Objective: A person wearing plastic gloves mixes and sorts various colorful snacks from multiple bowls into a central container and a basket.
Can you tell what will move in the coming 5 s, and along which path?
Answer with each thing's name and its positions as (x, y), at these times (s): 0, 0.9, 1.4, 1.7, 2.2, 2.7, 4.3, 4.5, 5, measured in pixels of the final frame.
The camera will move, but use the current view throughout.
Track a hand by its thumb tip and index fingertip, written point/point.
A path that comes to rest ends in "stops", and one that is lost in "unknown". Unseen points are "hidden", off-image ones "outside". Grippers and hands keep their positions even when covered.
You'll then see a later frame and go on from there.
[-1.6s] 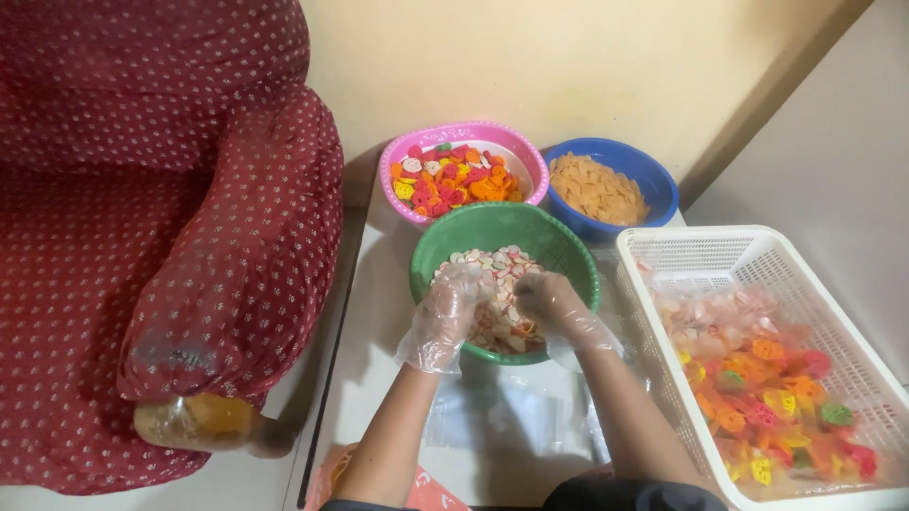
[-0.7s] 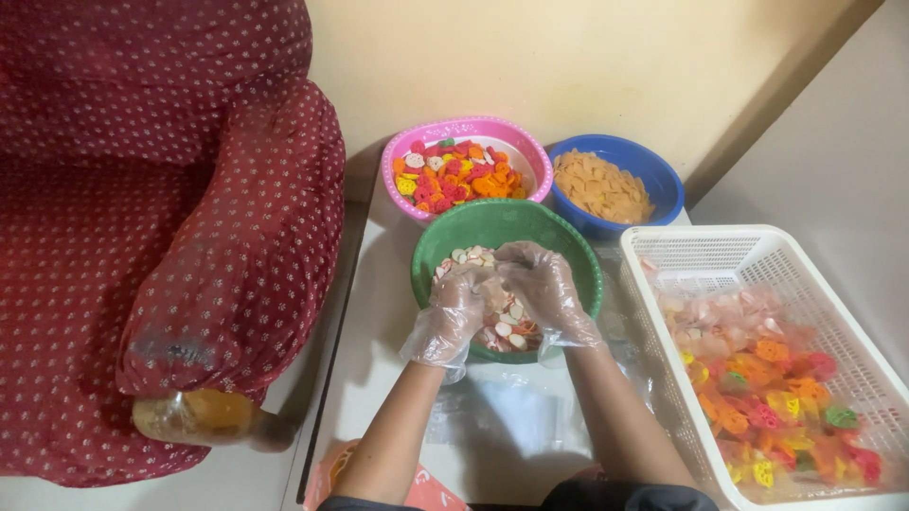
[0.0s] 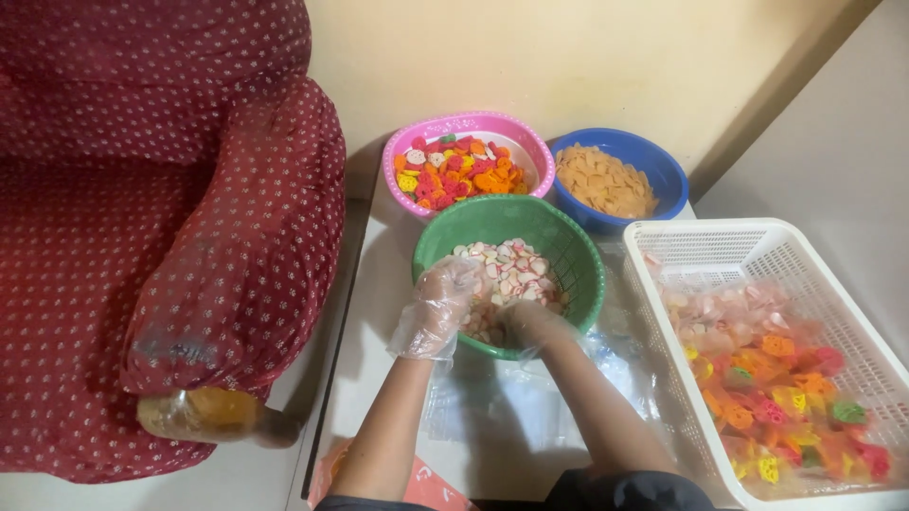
small clear plastic bag for red-rimmed white crackers: (477, 288) (497, 283) (495, 292) (499, 290) (476, 288) (497, 290) (498, 281) (491, 282) (483, 273)
left hand: (468, 278)/(469, 267) (482, 283)/(493, 270) (501, 286)/(500, 265) (495, 279)/(496, 265) (476, 280)/(476, 263) (497, 283)/(492, 269) (483, 261)/(467, 252) (450, 256)/(474, 269) (460, 262)/(475, 264)
right hand: (499, 343)/(502, 337) (511, 267)/(505, 261) (498, 288)/(495, 275) (519, 277)/(512, 270) (515, 327)/(509, 326) (521, 282)/(517, 278) (519, 274)/(521, 255) (513, 250)/(510, 246) (529, 260)/(528, 255)

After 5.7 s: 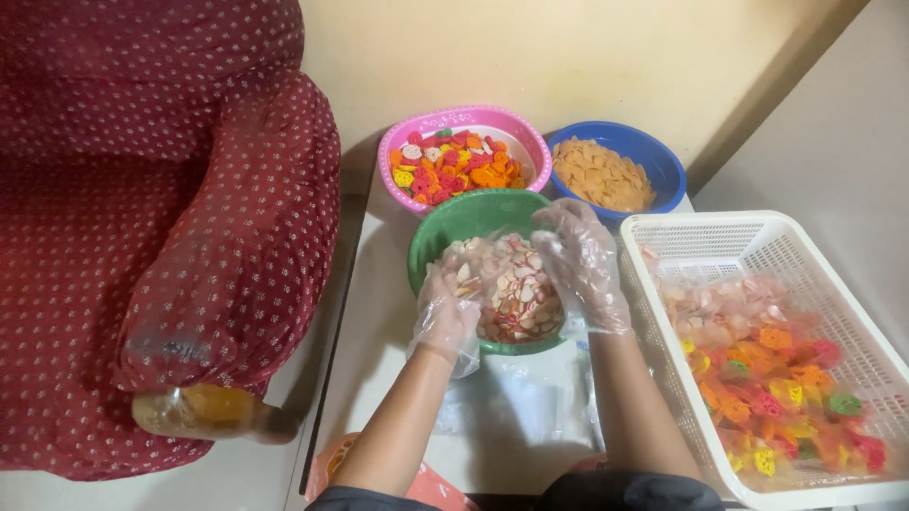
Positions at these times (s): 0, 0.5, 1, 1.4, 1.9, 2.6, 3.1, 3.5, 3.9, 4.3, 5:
small clear plastic bag for red-rimmed white crackers: (473, 268) (455, 263) (454, 266) (465, 267) (486, 276) (478, 271) (471, 269) (470, 270) (478, 271) (473, 271) (483, 273)
left hand: (437, 254)/(455, 252) (427, 243)/(434, 242) (419, 250)/(437, 240) (435, 258)/(446, 248) (455, 262)/(470, 265) (460, 245)/(467, 257) (456, 251)/(456, 255) (443, 255)/(456, 260) (445, 256)/(459, 257) (436, 259)/(456, 261) (453, 258)/(464, 256)
right hand: (523, 234)/(531, 216) (474, 331)/(476, 321) (510, 328)/(515, 327) (528, 286)/(526, 288) (532, 252)/(534, 247) (523, 265)/(522, 250) (481, 337)/(486, 330) (489, 334)/(496, 338) (478, 330)/(477, 328) (502, 337)/(498, 332) (545, 279)/(535, 259)

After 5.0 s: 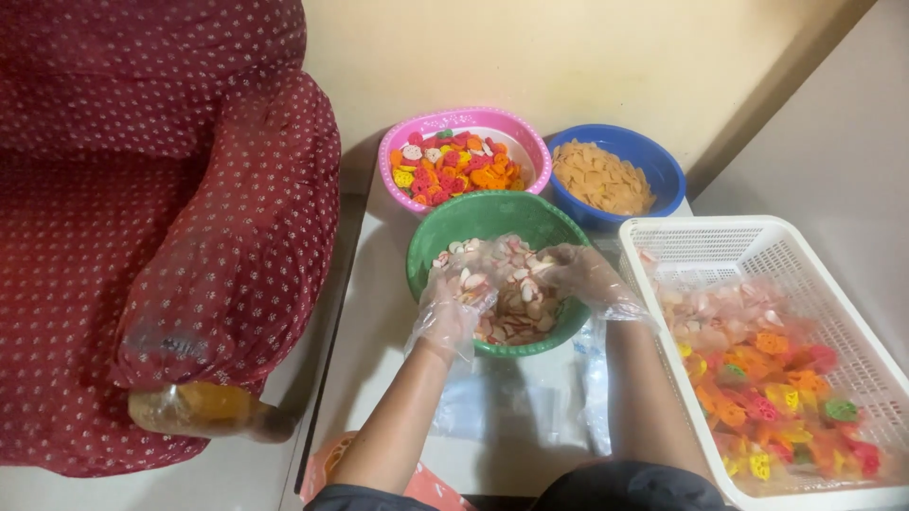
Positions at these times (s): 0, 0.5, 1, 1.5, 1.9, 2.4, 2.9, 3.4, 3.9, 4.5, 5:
small clear plastic bag for red-rimmed white crackers: (483, 274) (489, 272) (471, 271) (469, 268) (473, 270) (482, 274) (482, 277) (453, 261) (454, 262) (477, 269) (477, 270)
left hand: (452, 258)/(464, 257) (457, 261)/(474, 261) (461, 249)/(469, 253) (451, 255)/(456, 258) (448, 257)/(460, 257) (447, 263)/(468, 263) (451, 269)/(468, 264) (429, 253)/(439, 252) (432, 254)/(441, 252) (456, 256)/(463, 257) (486, 258)/(470, 259)
right hand: (544, 281)/(535, 260) (531, 246)/(527, 229) (529, 269)/(525, 263) (501, 322)/(506, 317) (521, 310)/(520, 312) (544, 227)/(548, 228) (506, 241)/(501, 219) (521, 302)/(511, 281) (504, 318)/(498, 308) (538, 228)/(536, 224) (521, 230)/(517, 221)

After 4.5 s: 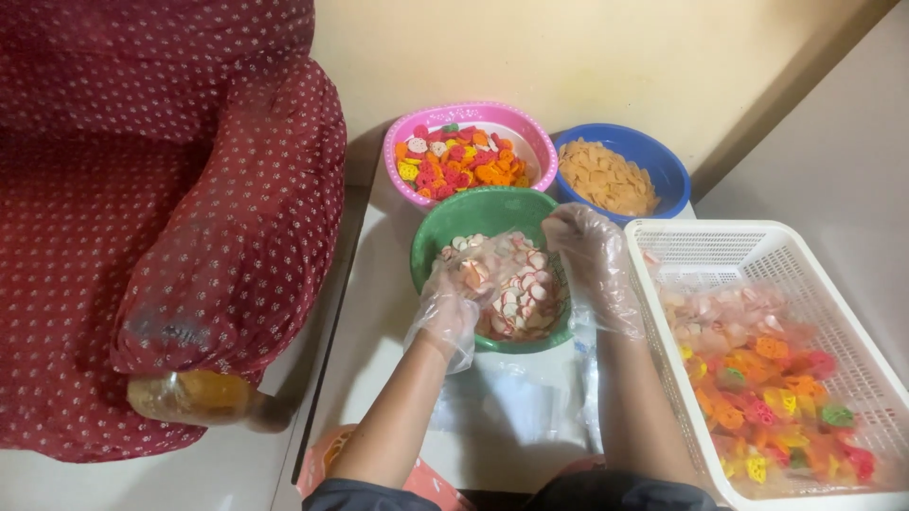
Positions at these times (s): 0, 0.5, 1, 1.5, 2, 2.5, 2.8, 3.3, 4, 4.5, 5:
small clear plastic bag for red-rimmed white crackers: (480, 267) (480, 268) (473, 265) (479, 265) (492, 270) (485, 269) (477, 262) (471, 261) (479, 265) (458, 261) (462, 262)
left hand: (459, 253)/(466, 254) (490, 256)/(473, 257) (469, 247)/(463, 253) (453, 247)/(458, 256) (460, 258)/(468, 266) (445, 262)/(470, 253) (435, 259)/(472, 246) (444, 246)/(463, 238) (458, 248)/(465, 246) (446, 256)/(445, 250) (452, 256)/(448, 252)
right hand: (544, 228)/(542, 224) (527, 230)/(524, 220) (491, 346)/(492, 327) (530, 306)/(521, 305) (551, 233)/(542, 225) (529, 246)/(523, 239) (494, 295)/(484, 298) (471, 276)/(478, 274) (539, 232)/(531, 224) (470, 336)/(472, 325) (502, 348)/(513, 332)

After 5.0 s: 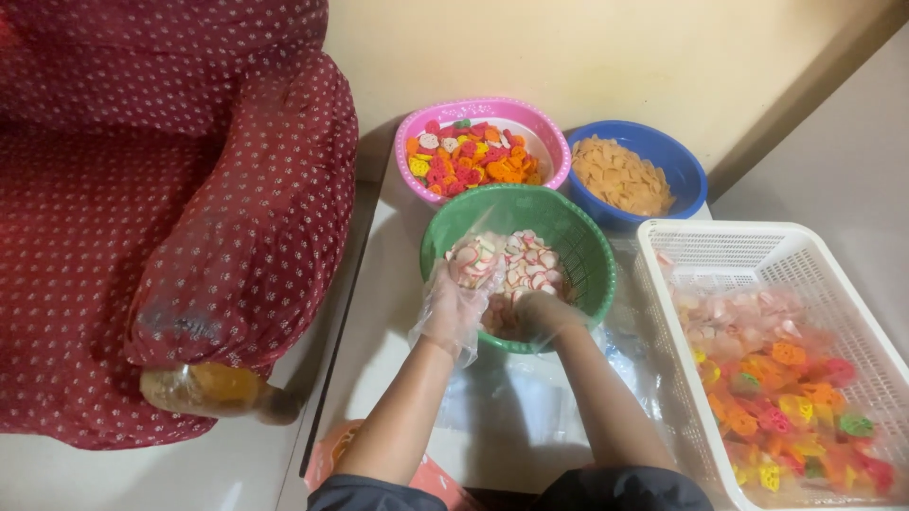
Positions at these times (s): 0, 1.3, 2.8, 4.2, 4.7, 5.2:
small clear plastic bag for red-rimmed white crackers: (474, 257) (507, 269) (525, 281) (706, 272) (746, 242) (701, 288)
left hand: (464, 250)/(460, 246) (472, 255)/(495, 246) (457, 257)/(535, 249) (712, 241)/(724, 226) (746, 216)/(756, 213) (702, 256)/(698, 254)
right hand: (513, 344)/(524, 329) (577, 240)/(575, 242) (553, 248)/(549, 250) (754, 224)/(735, 232) (796, 195)/(781, 199) (729, 261)/(741, 262)

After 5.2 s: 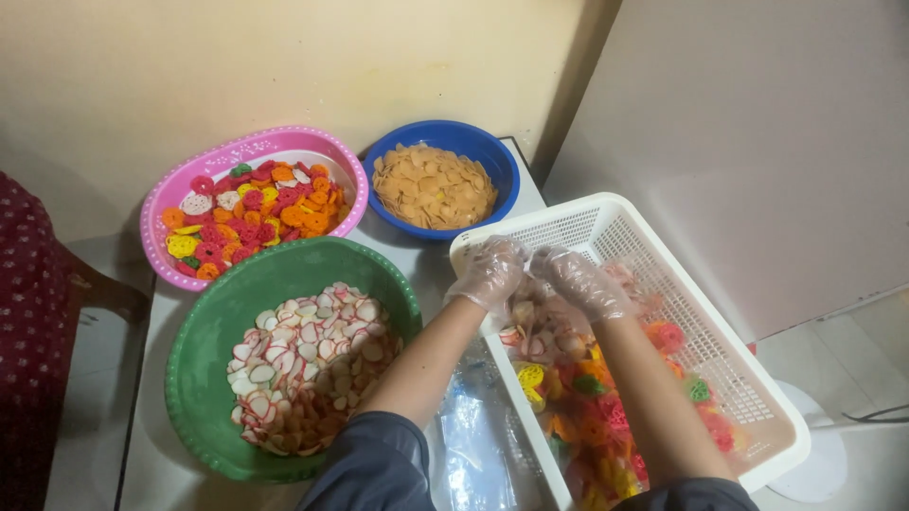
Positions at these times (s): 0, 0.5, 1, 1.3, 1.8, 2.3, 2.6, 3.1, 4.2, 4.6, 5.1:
small clear plastic bag for red-rimmed white crackers: (530, 295) (523, 291) (518, 274) (518, 274) (518, 274) (525, 269) (527, 264) (520, 272) (511, 295) stops
left hand: (519, 263)/(517, 260) (502, 268)/(508, 251) (449, 275)/(451, 261) (419, 272)/(424, 257) (373, 269)/(376, 258) (442, 270)/(446, 263) (444, 270)/(449, 263) (445, 266)/(450, 256) (324, 367)/(318, 345) (261, 457)/(251, 432) (231, 487)/(223, 463)
right hand: (540, 266)/(548, 266) (540, 272)/(534, 272) (565, 253)/(563, 239) (557, 231)/(561, 228) (532, 240)/(538, 240) (532, 257)/(536, 247) (527, 263)/(532, 234) (541, 250)/(541, 234) (389, 355)/(382, 326) (352, 427)/(349, 404) outside

